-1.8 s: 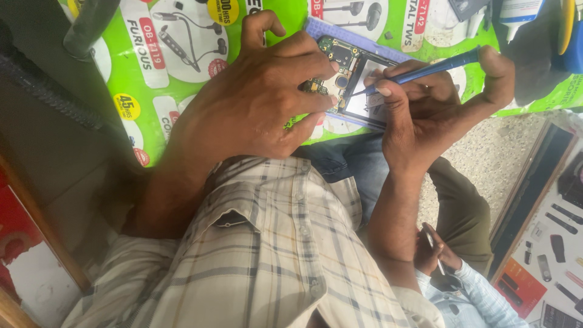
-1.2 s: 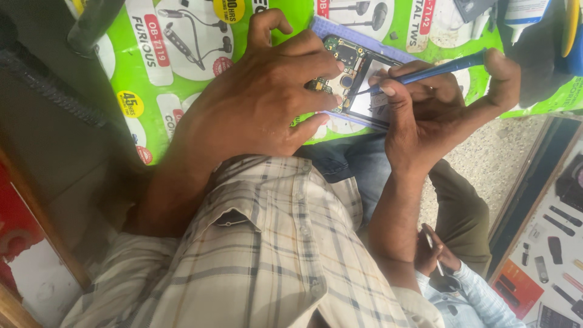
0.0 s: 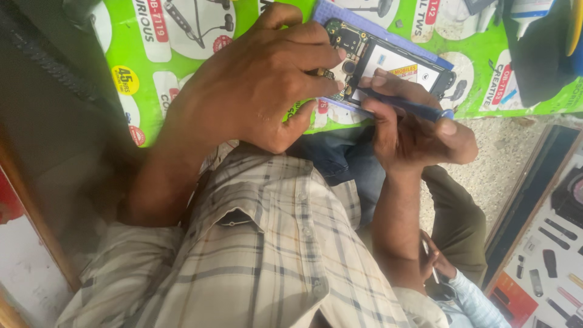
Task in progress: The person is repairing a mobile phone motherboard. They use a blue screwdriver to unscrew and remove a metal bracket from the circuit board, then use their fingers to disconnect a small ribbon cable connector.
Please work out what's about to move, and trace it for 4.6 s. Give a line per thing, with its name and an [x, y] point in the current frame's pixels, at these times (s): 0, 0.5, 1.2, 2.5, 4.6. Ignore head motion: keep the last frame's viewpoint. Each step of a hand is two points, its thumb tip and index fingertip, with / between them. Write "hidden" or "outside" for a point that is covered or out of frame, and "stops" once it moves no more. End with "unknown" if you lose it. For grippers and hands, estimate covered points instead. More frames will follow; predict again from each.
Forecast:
blue precision screwdriver: [407, 104] [398, 96] [390, 94] [398, 93] hidden
black motherboard cover plate with QR sticker: [478, 4] [478, 4] [478, 4] [478, 4] outside
left hand: [308, 112]/[321, 96] [302, 107]/[322, 93] [300, 108]/[325, 92] [315, 124]/[340, 90] [322, 107]/[360, 61]
right hand: [376, 104]/[439, 120] [375, 95]/[433, 101] [366, 106]/[424, 102] [372, 101]/[448, 101] [479, 30]/outside

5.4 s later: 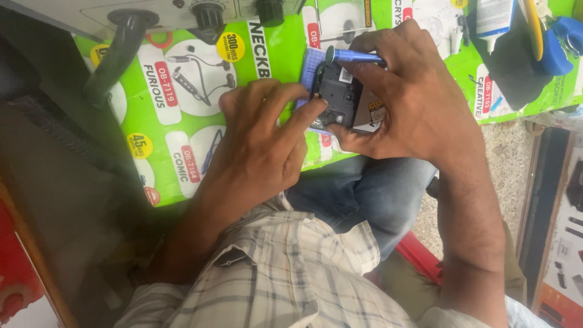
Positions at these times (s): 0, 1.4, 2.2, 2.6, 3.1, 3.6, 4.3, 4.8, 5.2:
blue precision screwdriver: [363, 57] [348, 71] [359, 143] [378, 163] [398, 142] [405, 123] [388, 94] [381, 107] [399, 99]
black motherboard cover plate with QR sticker: [336, 92] [332, 103] stops
left hand: [299, 135]/[319, 104] [298, 134]/[318, 106] [301, 141]/[331, 99] [303, 139]/[334, 106] [302, 139]/[334, 108] [324, 144]/[322, 95] [320, 135]/[327, 85] [326, 142]/[332, 97] [324, 146]/[329, 102]
right hand: [336, 128]/[343, 58] [336, 134]/[339, 83] [336, 147]/[343, 123] [341, 148]/[349, 131] [358, 146]/[362, 127] [354, 135]/[360, 118] [347, 119]/[355, 97] [351, 116]/[356, 99] [359, 107]/[364, 97]

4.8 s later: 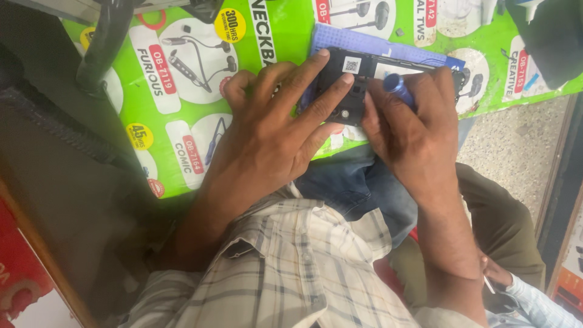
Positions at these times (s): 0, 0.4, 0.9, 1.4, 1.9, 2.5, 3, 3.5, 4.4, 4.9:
blue precision screwdriver: [400, 91] [422, 81] [407, 93] [510, 90] [582, 26] [388, 127] [442, 65] [375, 69] outside outside
left hand: [337, 130]/[345, 80] [334, 134]/[341, 85] [330, 123]/[335, 74] [332, 132]/[336, 88] [330, 133]/[333, 92] [315, 124]/[331, 92] [300, 122]/[338, 95] [320, 129]/[340, 94] [320, 138]/[348, 120] [326, 142]/[349, 125]
right hand: [366, 101]/[373, 81] [375, 91]/[381, 79] [368, 95]/[376, 81] [422, 78]/[431, 77] [492, 51]/[497, 35] [352, 139]/[348, 118] [380, 92]/[381, 68] [348, 125]/[355, 82] outside outside

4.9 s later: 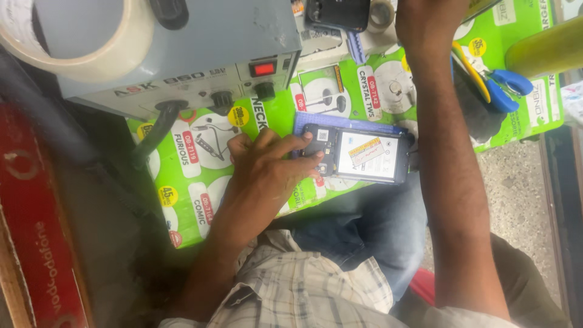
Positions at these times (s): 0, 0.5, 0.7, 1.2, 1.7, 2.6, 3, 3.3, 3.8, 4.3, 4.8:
blue precision screwdriver: [436, 45] [420, 72] [415, 81] [365, 118] [360, 119] [365, 118] [352, 178] [344, 163] [359, 162] stops
left hand: [306, 174]/[320, 159] [299, 165]/[313, 150] [295, 163]/[309, 150] [293, 166]/[310, 149] [291, 165]/[312, 148] [292, 165]/[312, 147] [292, 166]/[310, 147] [296, 169]/[310, 147] [308, 170]/[311, 146] stops
right hand: outside [425, 17]/outside [395, 90]/[444, 58] [340, 125]/[398, 83] [336, 124]/[399, 85] [342, 127]/[405, 91] [336, 178]/[358, 163] [329, 179]/[358, 160] [347, 175]/[373, 154] [353, 171]/[381, 153] [348, 172]/[377, 150]

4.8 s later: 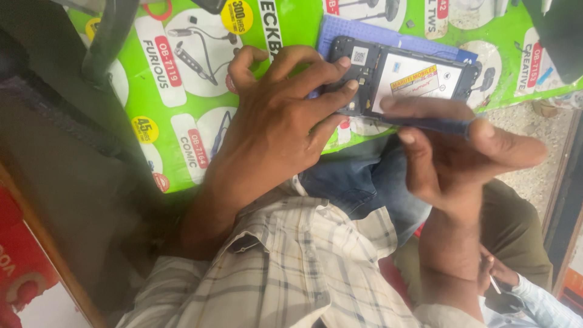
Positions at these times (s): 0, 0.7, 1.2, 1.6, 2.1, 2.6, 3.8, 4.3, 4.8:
blue precision screwdriver: [423, 124] [419, 123] [400, 139] [433, 129] [456, 75] [482, 14] hidden hidden hidden
left hand: [340, 123]/[352, 91] [339, 120]/[350, 86] [334, 122]/[349, 84] [341, 123]/[351, 93] [341, 125]/[349, 95] [350, 128]/[343, 88] [348, 135]/[351, 95] [354, 141]/[355, 102] [355, 132]/[355, 97]
right hand: [396, 138]/[467, 120] [385, 140]/[414, 112] [378, 141]/[394, 115] [411, 120]/[474, 119] [474, 25]/[493, 5] [404, 64]/[415, 50] outside unknown

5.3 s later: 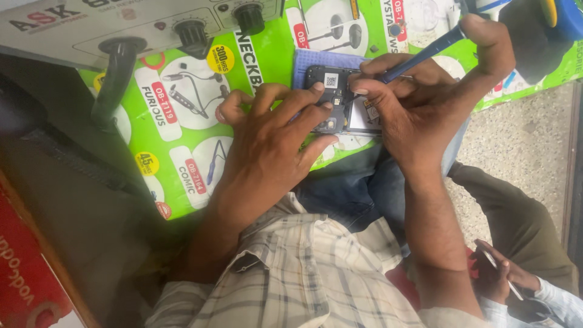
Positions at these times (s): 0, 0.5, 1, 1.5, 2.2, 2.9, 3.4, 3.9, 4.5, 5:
blue precision screwdriver: [412, 62] [412, 61] [398, 45] [392, 42] [395, 41] [403, 46] [385, 39] [381, 39] [397, 50] [392, 51]
right hand: [365, 81]/[462, 41] [366, 81]/[465, 42] [366, 67]/[469, 0] [356, 53]/outside [355, 48]/outside [372, 62]/outside [355, 53]/outside [352, 49]/[416, 10] [369, 65]/[471, 11] [351, 71]/[436, 26]

